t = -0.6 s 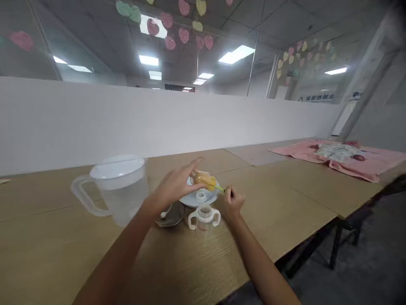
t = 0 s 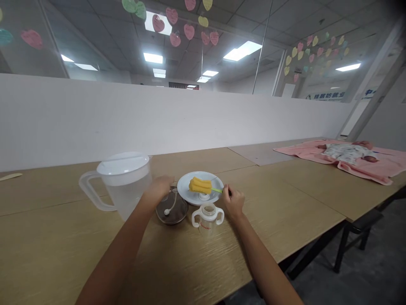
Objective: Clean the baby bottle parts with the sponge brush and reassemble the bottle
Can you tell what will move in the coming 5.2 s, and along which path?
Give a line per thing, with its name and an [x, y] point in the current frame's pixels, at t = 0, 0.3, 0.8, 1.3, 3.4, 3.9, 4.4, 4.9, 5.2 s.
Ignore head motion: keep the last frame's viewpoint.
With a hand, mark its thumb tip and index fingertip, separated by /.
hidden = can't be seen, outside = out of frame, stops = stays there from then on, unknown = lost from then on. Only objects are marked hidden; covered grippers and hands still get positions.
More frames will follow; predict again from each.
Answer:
yellow sponge brush with green handle: [204, 186] [205, 184] [212, 176] [210, 176] hidden [216, 172] [212, 178] [218, 170] [214, 175]
clear bottle cap: [173, 186] [172, 192] [171, 192] stops
clear silicone nipple: hidden hidden hidden hidden [202, 171] [202, 168] [190, 167] [202, 174] [200, 176]
left hand: [165, 191]/[174, 184] [170, 195]/[172, 189] [176, 190]/[180, 187] [204, 190]/[204, 191] [204, 172]/[198, 171] [199, 168]/[194, 169] [184, 167]/[187, 169] [195, 170]/[195, 172] [196, 171]/[194, 172]

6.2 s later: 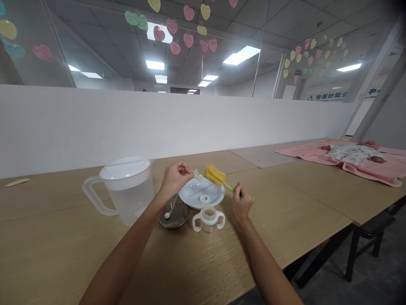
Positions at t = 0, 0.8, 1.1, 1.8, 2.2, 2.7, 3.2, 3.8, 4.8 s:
yellow sponge brush with green handle: [218, 178] [206, 185] [207, 186] [209, 184] [210, 183] [212, 182] [214, 181] [209, 189] [210, 189]
clear silicone nipple: [197, 175] [194, 176] [186, 171] [177, 212] [175, 214] stops
white screw ring: [204, 199] [204, 199] [204, 199] [204, 199] [204, 199] [203, 197] [202, 195] [206, 179] [196, 175]
left hand: [191, 174]/[187, 174] [189, 173]/[187, 175] [183, 171]/[185, 173] [176, 208]/[179, 209] [184, 200]/[187, 203] [209, 201]/[202, 208] [204, 201]/[203, 197] [207, 185]/[200, 176] [197, 182]/[193, 175]
right hand: [237, 185]/[232, 194] [229, 187]/[227, 196] [229, 187]/[227, 197] [231, 187]/[229, 197] [231, 187]/[229, 197] [234, 185]/[230, 195] [235, 185]/[231, 196] [231, 188]/[229, 199] [231, 187]/[231, 201]

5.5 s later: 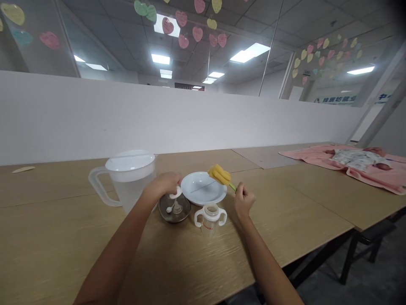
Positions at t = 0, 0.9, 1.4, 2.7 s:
yellow sponge brush with green handle: [223, 177] [218, 180] [222, 178] [211, 173]
white screw ring: [176, 192] [178, 209] hidden [178, 209]
baby bottle with white handles: [211, 219] [211, 219] [211, 218] [186, 168]
left hand: [175, 191]/[180, 186] [178, 204]/[182, 196] [219, 212]/[215, 204] [192, 171]/[194, 161]
right hand: [242, 183]/[239, 197] [238, 184]/[235, 197] [240, 183]/[236, 196] [236, 188]/[230, 180]

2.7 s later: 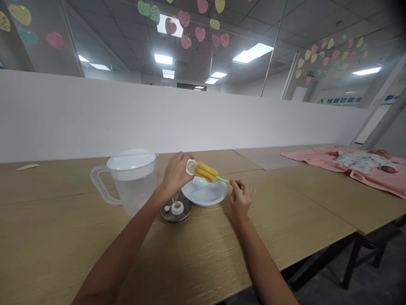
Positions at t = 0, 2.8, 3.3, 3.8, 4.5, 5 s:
yellow sponge brush with green handle: [211, 174] [223, 181] [223, 184] [225, 177] stops
clear silicone nipple: hidden hidden hidden hidden [193, 174] [206, 183]
baby bottle with white handles: [187, 168] [211, 224] stops
thin wire straw brush: [203, 188] [203, 188] [203, 188] [198, 188] [213, 179] [228, 171]
left hand: [192, 172]/[194, 161] [217, 231]/[223, 202] [185, 198]/[181, 197] [179, 200]/[179, 200] [189, 172]/[193, 175] [204, 183]/[204, 189]
right hand: [236, 189]/[230, 181] [228, 196]/[227, 195] [231, 189]/[229, 188] [203, 187]/[201, 184] [217, 181]/[213, 175] [222, 178]/[220, 178]

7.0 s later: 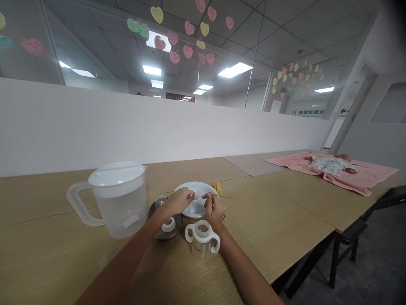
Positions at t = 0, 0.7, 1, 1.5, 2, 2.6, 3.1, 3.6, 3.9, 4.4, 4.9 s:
right hand: [209, 196]/[203, 198] [206, 198]/[200, 199] [204, 196]/[199, 195] [203, 193]/[198, 190] [201, 197]/[194, 191] [204, 198]/[197, 196] [198, 197]/[192, 189] [201, 198]/[194, 195] [199, 197]/[192, 193] [204, 196]/[198, 194] [199, 199]/[193, 194]

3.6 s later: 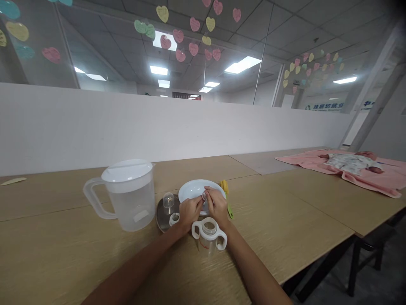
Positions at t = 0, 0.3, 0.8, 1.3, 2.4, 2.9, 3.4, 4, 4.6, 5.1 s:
right hand: [208, 195]/[201, 192] [205, 194]/[198, 190] [211, 193]/[204, 191] [206, 196]/[200, 191] [207, 195]/[203, 190] [208, 198]/[206, 198] [212, 195]/[209, 193] [214, 193]/[212, 190] [213, 193]/[209, 192] [216, 192]/[213, 192]

